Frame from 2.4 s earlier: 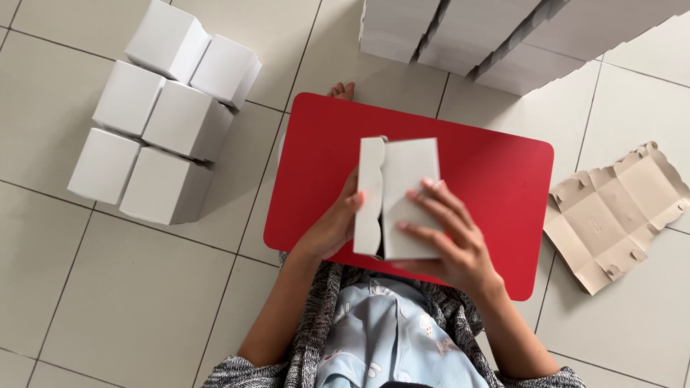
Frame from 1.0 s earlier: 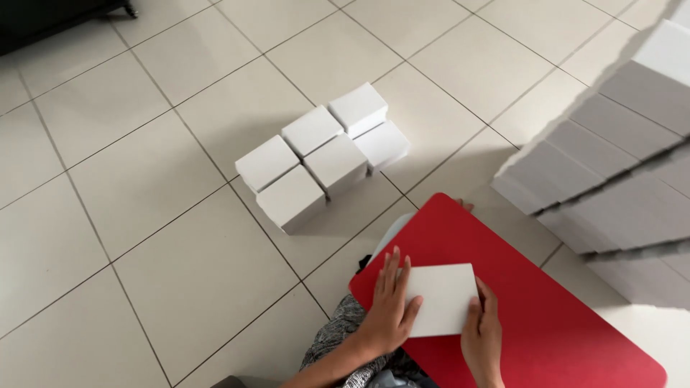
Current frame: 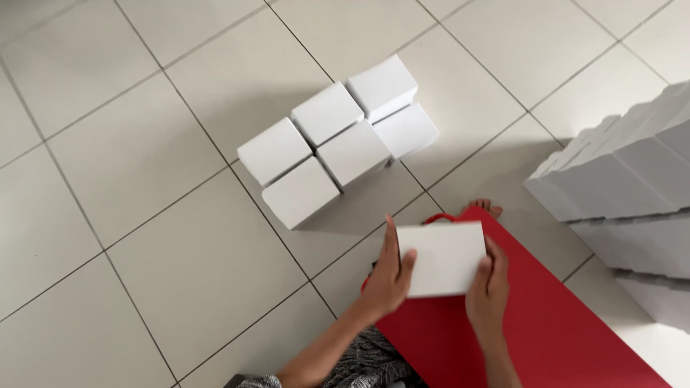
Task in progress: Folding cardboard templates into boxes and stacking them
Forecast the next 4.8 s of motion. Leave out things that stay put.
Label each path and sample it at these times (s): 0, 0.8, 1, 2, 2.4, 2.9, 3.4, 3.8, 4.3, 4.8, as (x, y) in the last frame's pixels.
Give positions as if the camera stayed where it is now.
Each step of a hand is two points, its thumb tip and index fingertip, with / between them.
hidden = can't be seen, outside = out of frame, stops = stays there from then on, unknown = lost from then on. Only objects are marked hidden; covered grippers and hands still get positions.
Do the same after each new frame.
folded white cardboard box: (442, 259) (417, 112) (413, 107) (373, 79) stops
left hand: (413, 252)/(388, 218) (419, 158)/(385, 130) (418, 154)/(382, 127) (396, 169)/(373, 125) (409, 183)/(391, 141) (507, 331)/(529, 307) (558, 374)/(576, 371) outside outside outside
right hand: (483, 259)/(486, 240) (455, 110)/(459, 97) (455, 105)/(456, 94) (440, 106)/(441, 100) (456, 242)/(457, 231) (562, 344)/(563, 335) outside outside outside outside

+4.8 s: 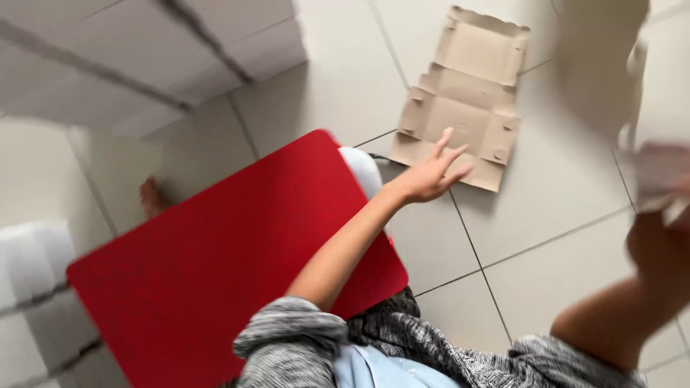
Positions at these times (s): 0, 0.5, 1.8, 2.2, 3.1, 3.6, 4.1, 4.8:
white and brown cardboard box template: (609, 86) (299, 254) (295, 221) (306, 206) (309, 217) (309, 223) (313, 227) (309, 217)
left hand: (456, 171)/(452, 153) (215, 228)/(236, 221) (260, 352)/(269, 337) (249, 266)/(223, 249) (259, 245)/(223, 226) (265, 244)/(242, 218) (252, 251)/(227, 228) (191, 240)/(198, 234)
right hand: (610, 199)/(604, 189) (331, 333)/(332, 326) (353, 290)/(346, 290) (307, 227)/(295, 201) (250, 228)/(246, 210) (264, 229)/(251, 210) (278, 222)/(266, 199) (279, 185)/(265, 182)

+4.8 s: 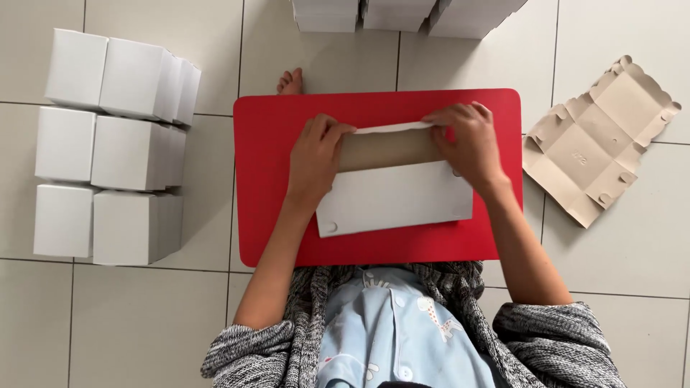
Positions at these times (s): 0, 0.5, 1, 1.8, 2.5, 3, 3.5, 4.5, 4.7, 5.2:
white and brown cardboard box template: (392, 179) (391, 162) (342, 165) (338, 169) (335, 176) (348, 188) (338, 183) (332, 192) (335, 188) (367, 150)
left hand: (342, 132)/(353, 129) (392, 192)/(389, 175) (410, 201)/(407, 198) (395, 206)/(390, 200) (395, 213)/(392, 202) (347, 260)/(344, 267) (370, 243)/(361, 205) (389, 244)/(379, 241) (373, 239)/(391, 255) (359, 256)/(359, 252)
right hand: (433, 128)/(426, 118) (467, 151)/(465, 149) (426, 186)/(428, 177) (399, 204)/(410, 210) (385, 206)/(400, 207) (433, 138)/(429, 125) (392, 224)/(396, 207) (388, 226)/(379, 177) (401, 234)/(397, 193) (374, 256)/(368, 245)

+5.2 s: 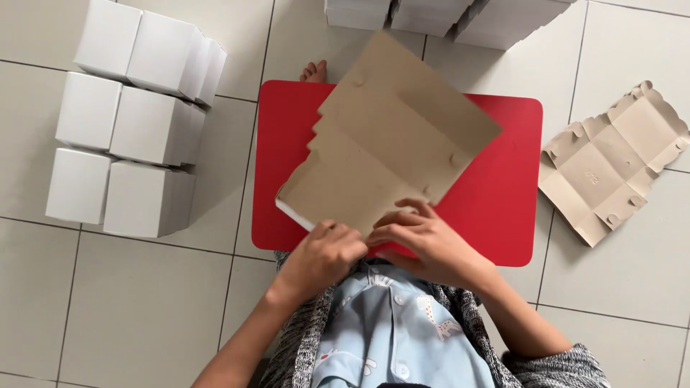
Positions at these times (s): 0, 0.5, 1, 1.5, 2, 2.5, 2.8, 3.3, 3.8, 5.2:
white and brown cardboard box template: (379, 145) (377, 141) (373, 139) (328, 184) (348, 164) (345, 158) (348, 159) (362, 155) (346, 154) (351, 151)
left hand: (362, 250)/(363, 246) (410, 220)/(409, 189) (389, 189)/(397, 174) (385, 211)/(381, 197) (376, 203)/(379, 202) (379, 209)/(390, 193) (380, 213)/(396, 192) (397, 232)/(402, 167) (367, 199)/(363, 196) (391, 203)/(387, 187)
right hand: (380, 250)/(376, 238) (478, 139)/(513, 111) (481, 113)/(482, 90) (385, 221)/(389, 191) (424, 197)/(433, 195) (409, 202)/(408, 204) (407, 201)/(407, 206) (398, 191)/(419, 189) (396, 190)/(400, 196) (385, 199)/(396, 201)

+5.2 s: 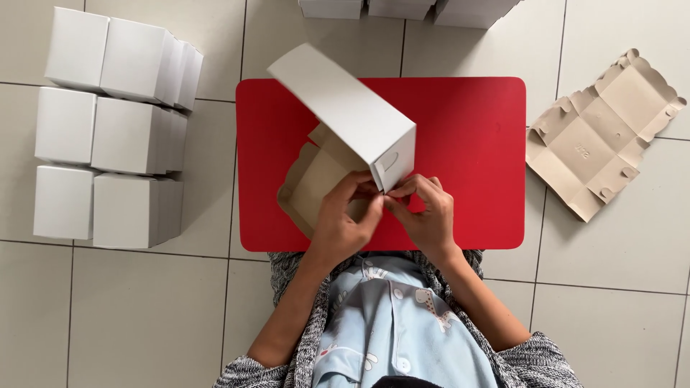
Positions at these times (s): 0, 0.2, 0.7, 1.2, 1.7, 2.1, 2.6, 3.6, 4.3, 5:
white and brown cardboard box template: (345, 145) (345, 145) (375, 165) (378, 175) (378, 175) (376, 181) (381, 175) (385, 190) stops
left hand: (387, 198)/(383, 182) (385, 194)/(383, 186) (371, 208)/(394, 191) (435, 237)/(426, 225) (414, 205)/(414, 218) (381, 155)/(412, 169) (396, 165)/(392, 171) (401, 191)/(404, 192) (403, 197)/(398, 195) (389, 201)/(398, 197)
right hand: (382, 193)/(392, 195) (378, 204)/(391, 197) (487, 185)/(442, 148) (450, 191)/(462, 144) (461, 176)/(461, 140) (428, 194)/(429, 162) (452, 180)/(448, 158) (413, 175)/(417, 178) (413, 180)/(415, 185) (396, 183)/(393, 177)

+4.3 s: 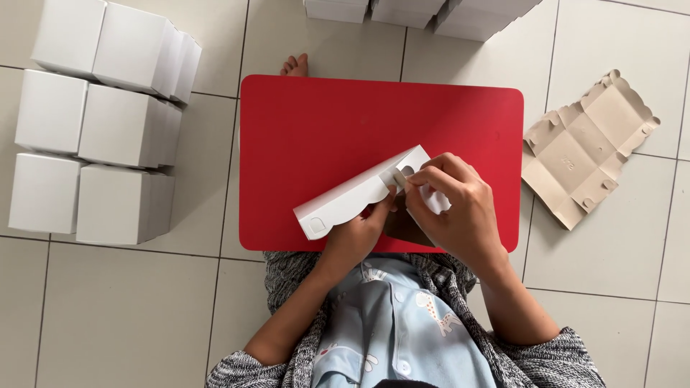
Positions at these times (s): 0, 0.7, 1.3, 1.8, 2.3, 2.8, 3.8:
white and brown cardboard box template: (381, 194) (381, 192) (382, 191) (379, 188) (384, 165) (386, 161) (382, 154)
left hand: (400, 201)/(394, 199) (385, 205)/(394, 202) (407, 223)/(415, 228) (404, 199)/(409, 197) (411, 183)/(414, 202) (420, 202)/(417, 186) (417, 188)/(411, 180)
right hand: (411, 185)/(413, 190) (394, 187)/(390, 181) (392, 199)/(395, 153) (424, 203)/(429, 188) (424, 183)/(429, 195) (421, 190)/(427, 193) (420, 185)/(433, 188)

